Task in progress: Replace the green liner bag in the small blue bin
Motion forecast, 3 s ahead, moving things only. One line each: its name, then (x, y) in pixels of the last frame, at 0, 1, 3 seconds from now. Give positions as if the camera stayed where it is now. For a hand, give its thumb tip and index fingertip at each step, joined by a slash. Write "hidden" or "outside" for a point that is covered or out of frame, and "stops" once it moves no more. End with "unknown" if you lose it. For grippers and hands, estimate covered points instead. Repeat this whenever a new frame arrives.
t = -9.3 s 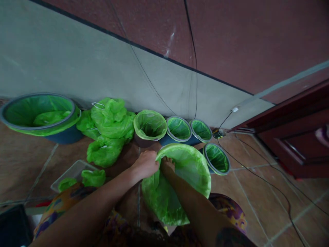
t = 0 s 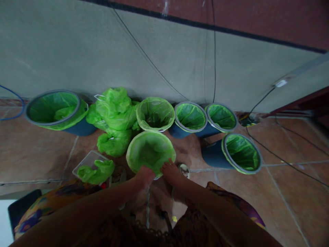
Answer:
pale bin with green liner: (151, 154) (156, 155) (180, 158)
left hand: (150, 178)/(150, 180) (148, 177)/(148, 179) (170, 155)/(168, 157)
right hand: (164, 173)/(162, 174) (169, 175)/(167, 177) (202, 165)/(201, 161)

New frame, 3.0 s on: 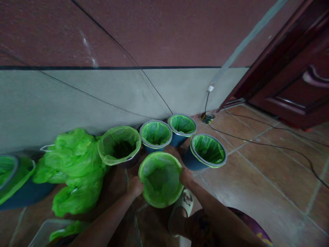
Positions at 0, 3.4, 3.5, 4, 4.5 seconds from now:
pale bin with green liner: (161, 179) (144, 166) stops
small blue bin: (16, 185) (16, 185) (16, 185) outside (87, 211)
grey bin rim ring: (7, 175) (7, 175) (7, 175) outside (81, 213)
filled green drawstring liner bag: (9, 177) (9, 177) (9, 177) outside (79, 214)
right hand: (182, 178)/(180, 174) (22, 197)/(31, 189) unknown

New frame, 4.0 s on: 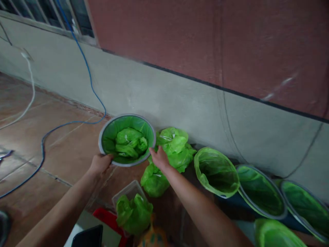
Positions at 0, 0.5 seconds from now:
small blue bin: (128, 142) (199, 223)
grey bin rim ring: (127, 140) (206, 228)
filled green drawstring liner bag: (129, 142) (202, 226)
right hand: (150, 149)/(155, 148) (225, 244)/(220, 235)

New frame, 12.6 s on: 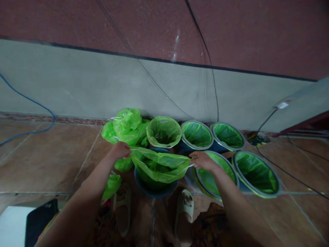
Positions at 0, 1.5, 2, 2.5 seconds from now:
left hand: (131, 152)/(131, 153) (149, 145)/(147, 146) (167, 142)/(168, 135) (166, 153)/(167, 158)
right hand: (190, 162)/(188, 158) (159, 156)/(159, 156) (157, 154)/(158, 150) (171, 137)/(167, 141)

